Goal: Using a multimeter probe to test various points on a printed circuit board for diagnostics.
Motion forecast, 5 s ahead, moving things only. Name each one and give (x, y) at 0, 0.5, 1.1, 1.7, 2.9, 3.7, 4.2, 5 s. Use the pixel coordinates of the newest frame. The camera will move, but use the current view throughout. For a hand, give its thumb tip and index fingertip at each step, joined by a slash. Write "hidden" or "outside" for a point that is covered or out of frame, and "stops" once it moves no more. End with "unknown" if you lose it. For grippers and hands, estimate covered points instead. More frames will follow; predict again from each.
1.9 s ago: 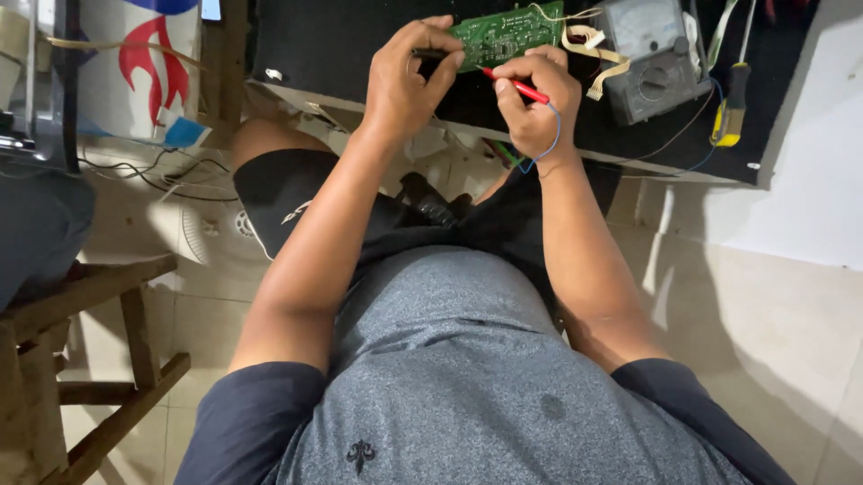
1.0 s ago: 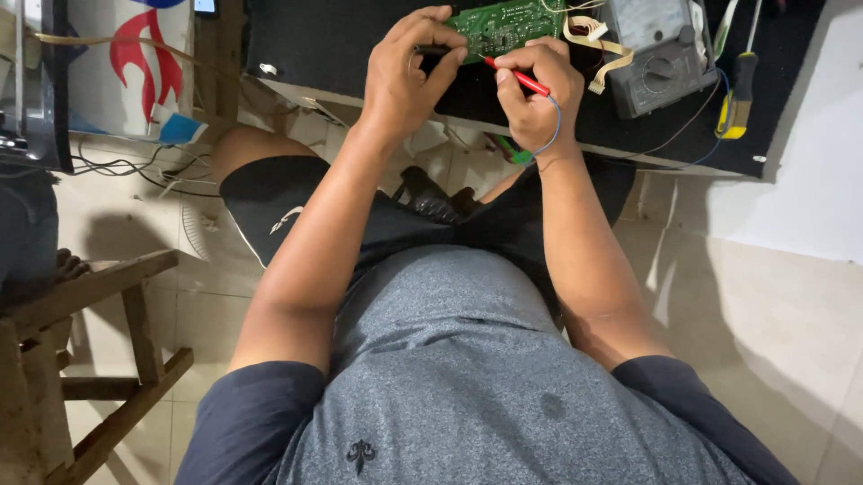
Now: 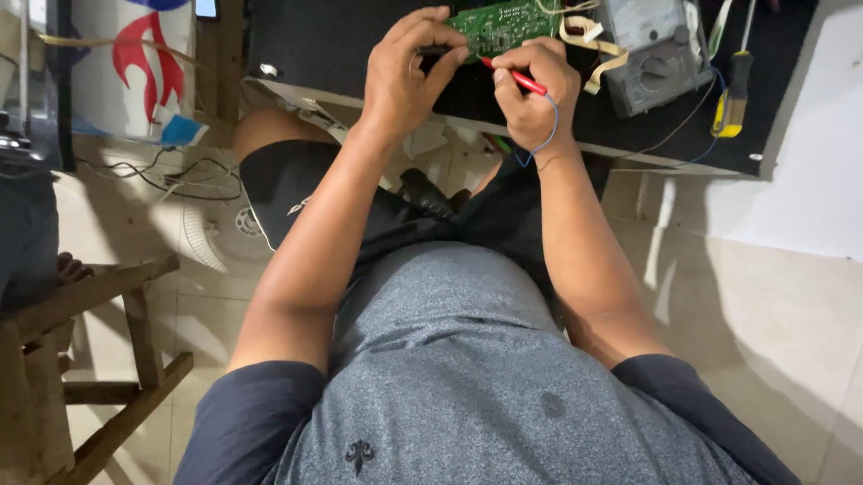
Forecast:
right hand: (503, 69)/(498, 67) (503, 67)/(497, 66) (503, 66)/(500, 61) (503, 66)/(498, 62) (507, 67)/(501, 65) (510, 64)/(505, 61) (515, 67)/(510, 63) (522, 63)/(515, 58)

